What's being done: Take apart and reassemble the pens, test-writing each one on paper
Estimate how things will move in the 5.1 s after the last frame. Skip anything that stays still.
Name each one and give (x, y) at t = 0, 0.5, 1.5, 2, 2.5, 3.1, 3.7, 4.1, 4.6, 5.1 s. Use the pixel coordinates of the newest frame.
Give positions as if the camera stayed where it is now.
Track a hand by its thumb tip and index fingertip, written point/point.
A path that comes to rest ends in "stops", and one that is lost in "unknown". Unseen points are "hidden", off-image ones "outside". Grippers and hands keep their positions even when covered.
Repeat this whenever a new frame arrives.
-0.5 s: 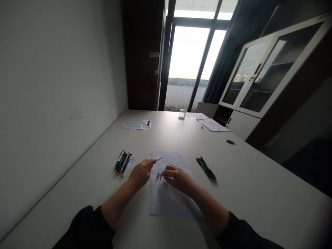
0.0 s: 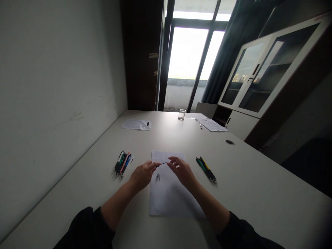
white pen barrel with black clip: (153, 166) (154, 168) (153, 167) (153, 166) (152, 166) (152, 167) (153, 168) (156, 173) (160, 170) (161, 168)
thin ink refill: (161, 164) (163, 165) (176, 160) (176, 170) (166, 177) stops
black pen grip sleeve: (157, 165) (158, 166) (157, 165) (156, 164) (156, 165) (156, 165) (159, 166) (164, 173) (169, 171) (171, 173)
left hand: (155, 169)/(161, 164) (155, 171)/(162, 165) (154, 169)/(161, 165) (154, 168)/(159, 163) (154, 168)/(158, 166) (155, 168)/(157, 168) (156, 169)/(160, 167) (161, 176)/(165, 173) (159, 172)/(162, 169) (160, 169)/(161, 162)
right hand: (169, 164)/(169, 161) (168, 164)/(169, 167) (184, 159)/(183, 161) (178, 171)/(177, 172) (172, 185)/(168, 187) (171, 189)/(167, 191) (172, 181)/(169, 183) (170, 176)/(168, 172) (172, 173)/(170, 173) (173, 177)/(169, 175)

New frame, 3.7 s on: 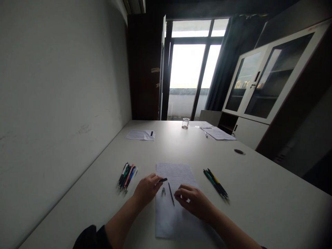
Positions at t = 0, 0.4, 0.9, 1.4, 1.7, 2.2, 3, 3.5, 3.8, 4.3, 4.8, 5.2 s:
white pen barrel with black clip: (158, 182) (161, 188) (165, 184) stops
black pen grip sleeve: (163, 180) (170, 187) (174, 185) stops
left hand: (161, 183)/(165, 181) (166, 191)/(170, 188) (164, 186)/(168, 183) (165, 183)/(166, 175) stops
right hand: (178, 197)/(176, 199) (176, 191)/(173, 186) (177, 188)/(176, 188) (179, 192)/(175, 190) (179, 193)/(175, 190) (178, 193)/(175, 190) (178, 192)/(174, 190) (178, 193)/(174, 190) (178, 193)/(174, 190) (178, 194)/(174, 190) (177, 193)/(174, 189) (177, 192)/(174, 188)

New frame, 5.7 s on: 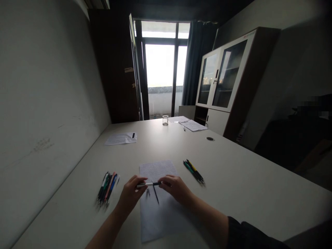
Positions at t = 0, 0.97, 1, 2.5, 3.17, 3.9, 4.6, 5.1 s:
black pen grip sleeve: (156, 183) (150, 179) (150, 179) (155, 184) (163, 173) (166, 187) stops
right hand: (160, 185)/(158, 183) (160, 186)/(160, 187) (160, 186)/(160, 187) (159, 187)/(158, 184) (167, 174)/(164, 172) (167, 186)/(164, 184) (163, 183)/(161, 176) (163, 183)/(162, 181)

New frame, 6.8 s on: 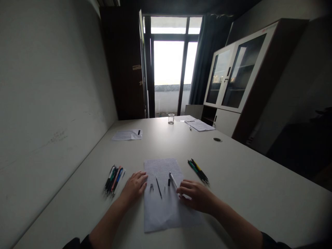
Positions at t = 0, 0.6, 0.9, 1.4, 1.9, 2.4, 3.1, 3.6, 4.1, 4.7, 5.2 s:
white pen barrel with black clip: (175, 183) (175, 185) (175, 186) (175, 186) (175, 188) (175, 188) (175, 186) (180, 182) (182, 182) (178, 174) (168, 179)
left hand: (146, 183)/(149, 176) (146, 183)/(149, 176) (145, 183)/(149, 177) (146, 183)/(149, 176) (146, 183)/(149, 177) (146, 183)/(149, 177) (146, 183)/(149, 177) (146, 183)/(150, 177) (146, 183)/(150, 177) (146, 181)/(149, 174) (153, 183)/(152, 169)
right hand: (182, 195)/(178, 196) (182, 200)/(177, 199) (181, 200)/(178, 200) (182, 200)/(177, 199) (181, 192)/(179, 193) (181, 190)/(181, 194) (180, 195)/(177, 196) (183, 191)/(179, 189) (187, 192)/(180, 188) (185, 185)/(185, 185) (177, 188)/(180, 189)

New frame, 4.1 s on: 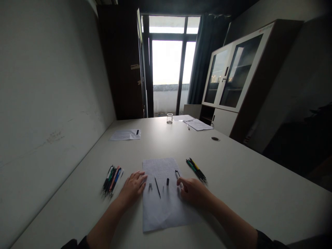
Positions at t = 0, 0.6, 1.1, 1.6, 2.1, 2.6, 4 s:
white pen barrel with black clip: (180, 181) (176, 173) (166, 178) (157, 184) (153, 178) (151, 178) (151, 182)
black pen grip sleeve: (168, 182) (168, 182) (168, 182) (168, 182) (168, 182) (166, 179) (161, 180)
left hand: (144, 183)/(148, 177) (145, 181)/(148, 174) (151, 182)/(151, 169) (154, 188)/(157, 182) (149, 182)/(152, 178) (149, 181)/(152, 178) (151, 184)/(155, 182)
right hand: (185, 191)/(178, 187) (183, 184)/(184, 184) (175, 187)/(178, 188) (162, 186)/(164, 187) (167, 180)/(165, 176) (168, 179)/(166, 177) (164, 181)/(163, 179)

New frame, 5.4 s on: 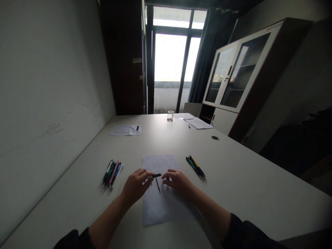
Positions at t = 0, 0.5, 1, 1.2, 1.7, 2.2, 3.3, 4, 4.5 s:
black pen grip sleeve: (157, 176) (157, 176) (158, 176) (158, 176) (159, 178) (159, 178) (152, 170) stops
small translucent pen collar: (163, 182) (162, 175) (162, 175) (163, 177) (163, 177) (163, 177) (155, 168) stops
left hand: (151, 179)/(154, 177) (151, 179)/(154, 177) (151, 179)/(154, 177) (152, 180)/(154, 178) (152, 181)/(155, 179) (153, 181)/(156, 179) (148, 174)/(150, 173) stops
right hand: (163, 182)/(162, 180) (164, 177)/(163, 177) (164, 177)/(162, 176) (164, 178)/(162, 176) (164, 178)/(162, 174) (164, 178)/(163, 176) (163, 188)/(157, 187) (163, 187)/(163, 188) (163, 187)/(163, 187)

